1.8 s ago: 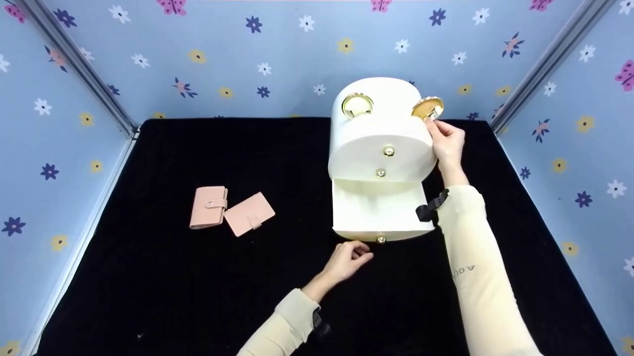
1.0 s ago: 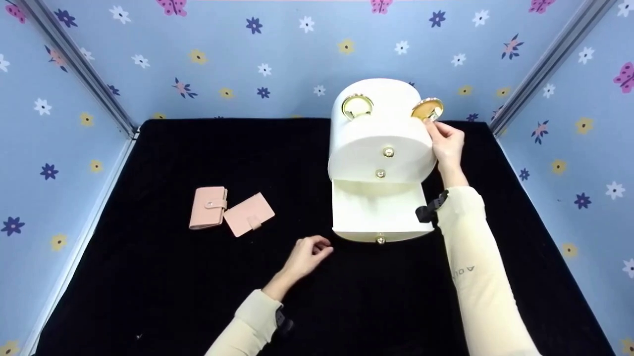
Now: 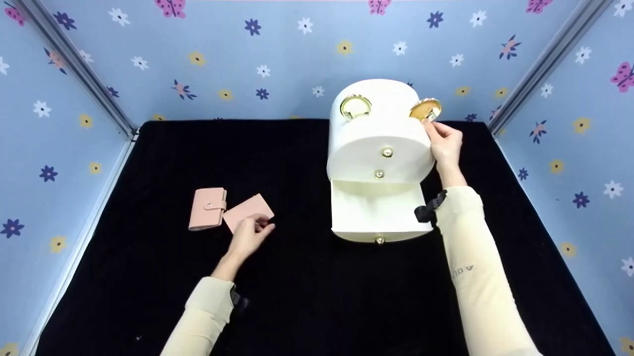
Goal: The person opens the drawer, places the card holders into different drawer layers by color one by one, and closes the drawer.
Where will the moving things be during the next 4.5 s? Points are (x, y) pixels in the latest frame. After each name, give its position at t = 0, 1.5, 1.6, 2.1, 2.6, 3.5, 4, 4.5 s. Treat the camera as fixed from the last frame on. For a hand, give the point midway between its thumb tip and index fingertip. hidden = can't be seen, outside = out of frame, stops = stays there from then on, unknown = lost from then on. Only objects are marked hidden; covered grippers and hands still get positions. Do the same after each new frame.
pink card holder: (248, 214) (249, 214) (249, 214) (250, 213) (251, 212) (267, 209) (290, 209) (315, 206)
left hand: (265, 218) (251, 206) (251, 206) (250, 205) (251, 205) (265, 203) (288, 203) (313, 200)

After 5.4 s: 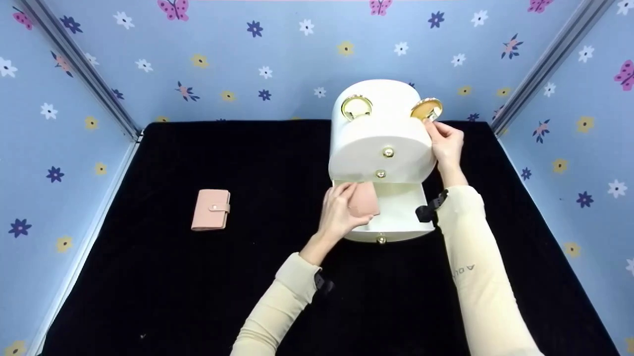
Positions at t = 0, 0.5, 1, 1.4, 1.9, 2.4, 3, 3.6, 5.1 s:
pink card holder: (359, 201) (372, 201) (376, 207) (372, 217) stops
left hand: (357, 195) (371, 196) (374, 201) (371, 200) (359, 197) (338, 191) (302, 186) (264, 186) (212, 198)

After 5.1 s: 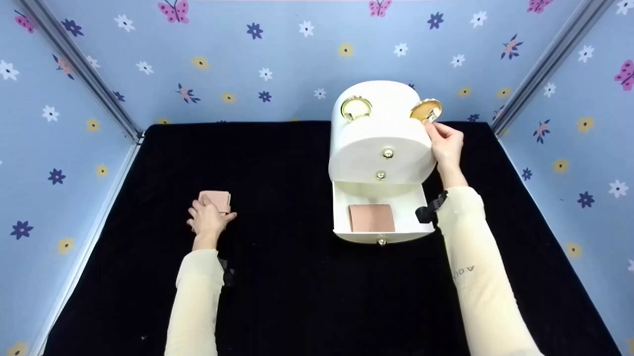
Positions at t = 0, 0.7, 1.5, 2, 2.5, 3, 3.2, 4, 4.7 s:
pink card holder with snap button: (212, 210) (212, 209) (223, 202) (236, 198) (260, 200) (289, 204) (300, 205) (344, 198) (362, 198)
left hand: (213, 200) (211, 200) (220, 194) (233, 191) (258, 194) (286, 199) (296, 200) (340, 193) (359, 193)

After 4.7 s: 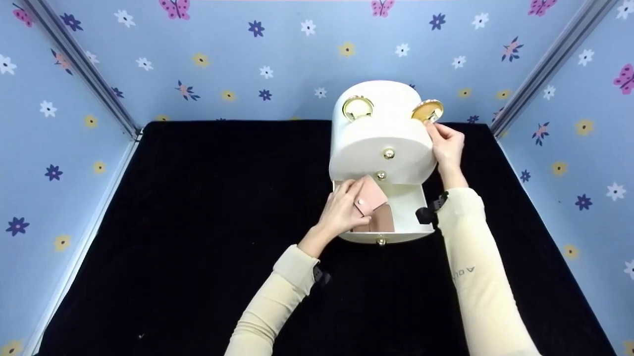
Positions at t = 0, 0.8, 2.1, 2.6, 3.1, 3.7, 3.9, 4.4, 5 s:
pink card holder with snap button: (363, 198) (376, 216) stops
white drawer with gold knob: (381, 213) (381, 213) (381, 213) (381, 213) (381, 213) (381, 213) (381, 211) (379, 204) (377, 199)
left hand: (359, 193) (370, 198) (380, 232) (378, 245) (378, 245) (377, 241) (376, 239) (374, 226) (372, 214)

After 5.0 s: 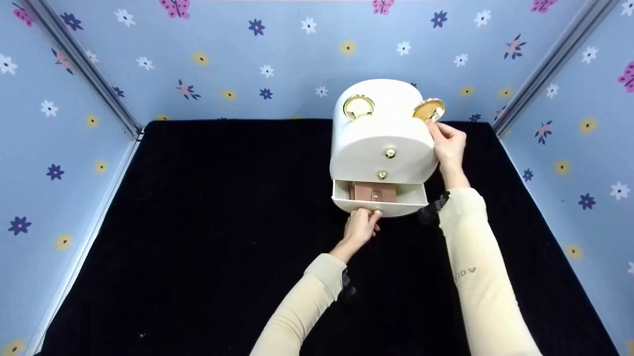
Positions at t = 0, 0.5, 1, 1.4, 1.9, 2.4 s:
left hand: (373, 213) (372, 204) (371, 198) (370, 194) stops

